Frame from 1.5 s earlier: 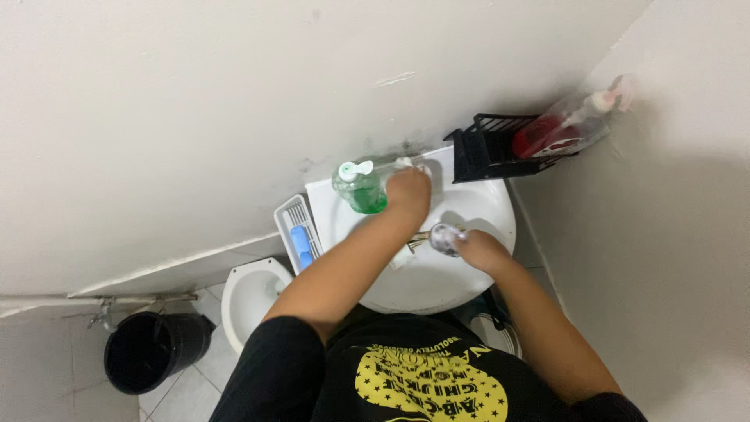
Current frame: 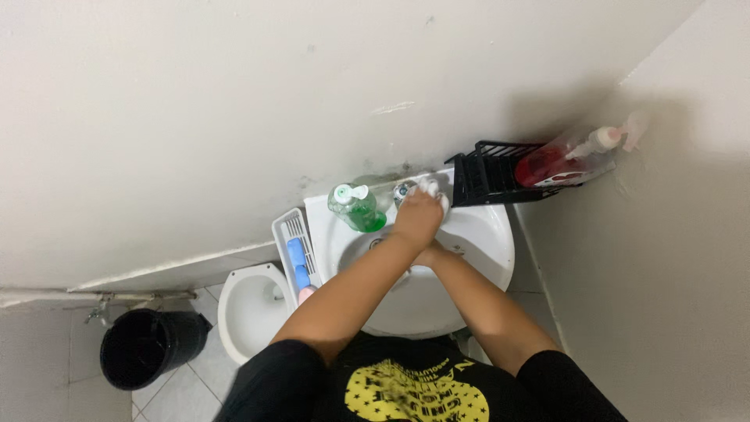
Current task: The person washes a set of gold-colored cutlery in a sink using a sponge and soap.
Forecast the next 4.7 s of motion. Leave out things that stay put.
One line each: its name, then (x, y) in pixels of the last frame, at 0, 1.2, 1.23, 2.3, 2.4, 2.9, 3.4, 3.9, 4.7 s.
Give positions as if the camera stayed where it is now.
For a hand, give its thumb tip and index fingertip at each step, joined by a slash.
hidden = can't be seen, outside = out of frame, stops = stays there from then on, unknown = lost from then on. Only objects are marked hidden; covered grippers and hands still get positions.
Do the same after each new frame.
silver ladle: (377, 244) (446, 251) (444, 250) (430, 251) (439, 253) (397, 255) (382, 255) (417, 258) (393, 258)
left hand: (434, 209)/(434, 203) (443, 244)/(434, 226) (438, 245)/(432, 232) (421, 243)/(421, 239) (435, 243)/(437, 238) (392, 260)/(402, 246) (365, 269)/(382, 259) (416, 270)/(412, 254) (387, 272)/(381, 252)
right hand: (387, 249)/(395, 244) (452, 253)/(461, 254) (447, 253)/(456, 253) (448, 256)/(446, 250) (455, 258)/(453, 253) (409, 259)/(403, 247) (387, 259)/(394, 253) (424, 262)/(428, 256) (406, 261)/(405, 253)

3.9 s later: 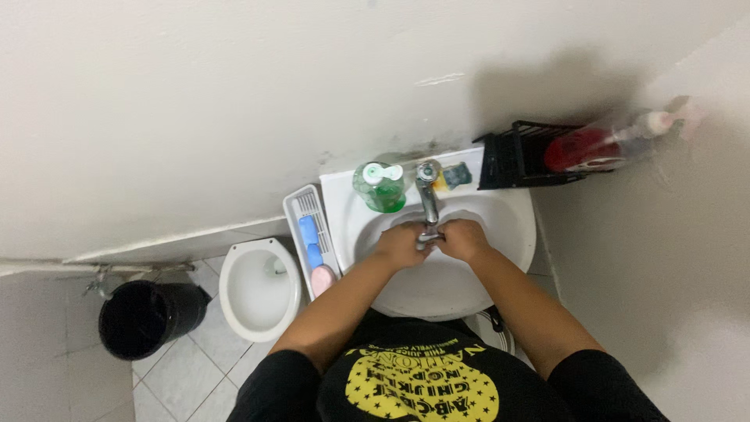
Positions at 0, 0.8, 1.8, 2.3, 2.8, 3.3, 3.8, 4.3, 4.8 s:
silver ladle: (429, 238) (405, 237) (450, 226) (400, 232) (439, 221) (463, 221) (420, 225) (392, 231) (470, 239)
small white square container: (404, 253) (404, 253) (406, 256) (407, 257) (416, 252) (443, 243) (428, 249) (393, 259) (452, 247)
left hand: (429, 250)/(425, 234) (400, 252)/(394, 231) (439, 228)/(438, 229) (401, 250)/(390, 238) (401, 246)/(399, 235) (430, 240)/(445, 232) (417, 249)/(434, 237) (394, 251)/(386, 246) (454, 232)/(456, 227)
right hand: (435, 241)/(439, 235) (416, 240)/(415, 232) (463, 237)/(473, 237) (408, 231)/(415, 234) (442, 228)/(448, 221) (466, 240)/(470, 235) (435, 241)/(436, 240) (405, 243)/(411, 233) (482, 251)/(486, 246)

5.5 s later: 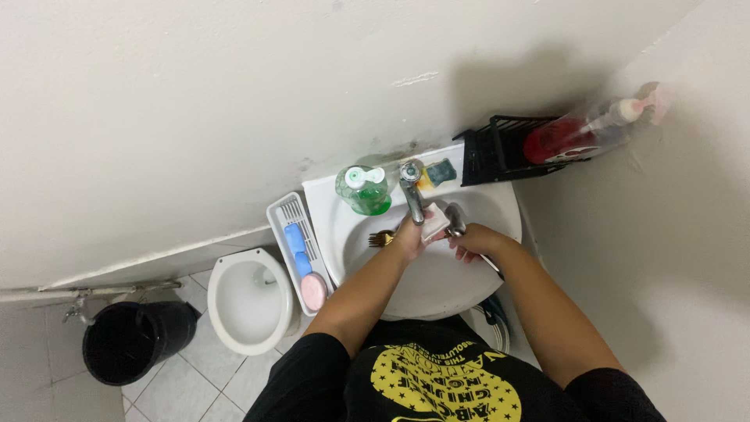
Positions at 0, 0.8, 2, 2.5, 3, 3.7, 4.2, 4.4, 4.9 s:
silver ladle: (455, 219) (370, 231) (379, 273) (375, 274) (370, 273) (372, 272) (372, 274) (372, 275) (377, 278)
bunch of gold cutlery: (382, 239) (382, 239) (380, 247) (387, 264) (367, 262) (375, 262) (384, 249) stops
small white square container: (434, 222) (367, 259) (366, 288) (363, 289) hidden hidden (359, 291) stops
left hand: (431, 212)/(438, 206) (366, 254)/(370, 240) (358, 289)/(368, 284) (353, 290)/(361, 286) (343, 293)/(350, 286) (345, 293)/(352, 287) (347, 295)/(354, 288) (344, 295)/(355, 288) (347, 298)/(361, 290)
right hand: (451, 242)/(453, 249) (379, 254)/(384, 242) (410, 243)/(408, 235) (419, 259)/(420, 240) (399, 244)/(399, 236) (399, 244)/(398, 230) (404, 227)/(407, 221) (404, 230)/(407, 225) (395, 236)/(399, 225)

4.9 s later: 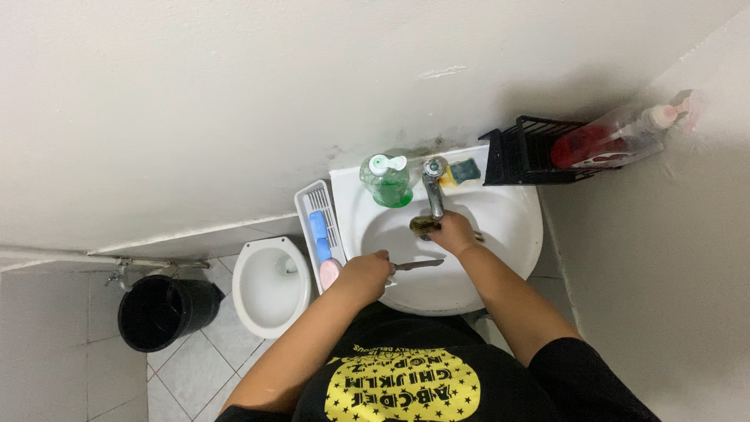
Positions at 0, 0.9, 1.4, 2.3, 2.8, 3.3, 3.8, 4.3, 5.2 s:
silver ladle: (407, 266) (395, 268) (398, 268) (407, 264) (407, 259) (443, 252) (466, 250) (456, 252) (424, 267)
bunch of gold cutlery: (423, 225) (379, 239) (383, 232) (426, 234) (429, 233) (442, 232) (465, 228) (454, 230) (417, 232)
small white square container: (390, 281) (386, 284) (384, 285) (393, 276) (394, 272) (417, 258) (441, 252) (430, 258) (402, 263)
left hand: (375, 281)/(390, 276) (368, 284)/(379, 280) (371, 283)/(385, 278) (388, 277)/(394, 272) (388, 274)/(394, 268) (427, 253)/(436, 250) (446, 245)/(453, 243) (441, 248)/(446, 244) (410, 255)/(413, 256)
right hand: (427, 230)/(433, 219) (382, 244)/(385, 234) (382, 242)/(388, 230) (425, 223)/(429, 231) (438, 231)/(436, 233) (445, 237)/(448, 233) (465, 236)/(469, 231) (459, 224)/(457, 232) (418, 231)/(424, 234)

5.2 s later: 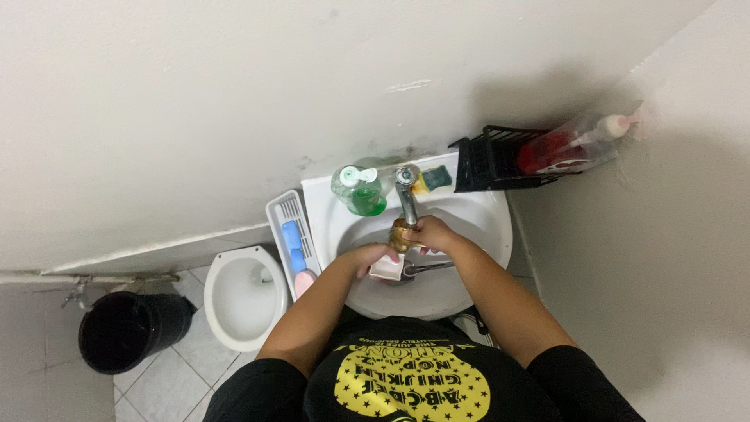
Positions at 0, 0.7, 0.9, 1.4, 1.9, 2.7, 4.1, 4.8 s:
silver ladle: (410, 271) (412, 272) (413, 272) (429, 252) (441, 232) (381, 251) (443, 235) (367, 236)
bunch of gold cutlery: (402, 236) (410, 230) (408, 231) (424, 235) (438, 223) (426, 227) hidden (385, 242)
small white square container: (388, 267) (391, 267) (389, 269) (402, 244) (421, 224) (366, 261) (425, 261) (371, 259)
left hand: (396, 259)/(399, 259) (399, 258)/(402, 260) (399, 259)/(400, 262) (407, 239)/(416, 233) (414, 217)/(417, 204) (364, 271)/(375, 253) (429, 238)/(434, 243) (377, 262)/(377, 259)
right hand: (403, 235)/(409, 237) (412, 245)/(418, 239) (407, 239)/(418, 244) (417, 229)/(434, 257) (427, 229)/(451, 250) (385, 251)/(378, 244) (441, 261)/(449, 255) (384, 252)/(387, 240)

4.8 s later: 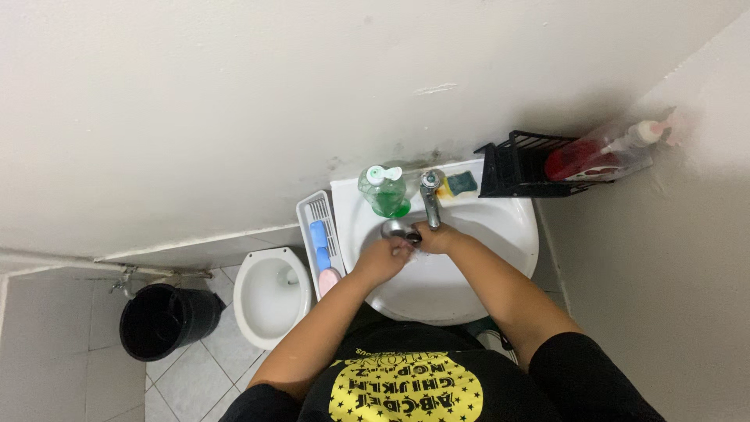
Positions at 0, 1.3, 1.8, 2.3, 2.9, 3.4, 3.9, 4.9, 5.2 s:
silver ladle: (397, 231) (426, 239) hidden hidden (427, 254) (474, 229) (490, 226) (497, 228) (482, 235)
bunch of gold cutlery: (415, 238) (458, 257) (462, 243) (468, 227) (497, 250) (489, 255) (496, 255) (503, 258) (489, 261)
small white square container: (401, 250) (419, 265) hidden hidden hidden (433, 255) (442, 248) (457, 234) (437, 264)
left hand: (407, 252)/(407, 250) (428, 241)/(431, 242) (432, 244)/(420, 247) (441, 190)/(430, 172) (445, 201)/(439, 169) (445, 236)/(445, 242) (445, 233)/(451, 235) (459, 231)/(462, 218) (432, 262)/(450, 255)
right hand: (413, 247)/(417, 236) (435, 256)/(435, 264) (421, 250)/(418, 244) (400, 229)/(399, 215) (447, 258)/(445, 255) (477, 252)/(474, 263) (485, 247)/(473, 256) (492, 251)/(484, 260) (478, 261)/(477, 269)

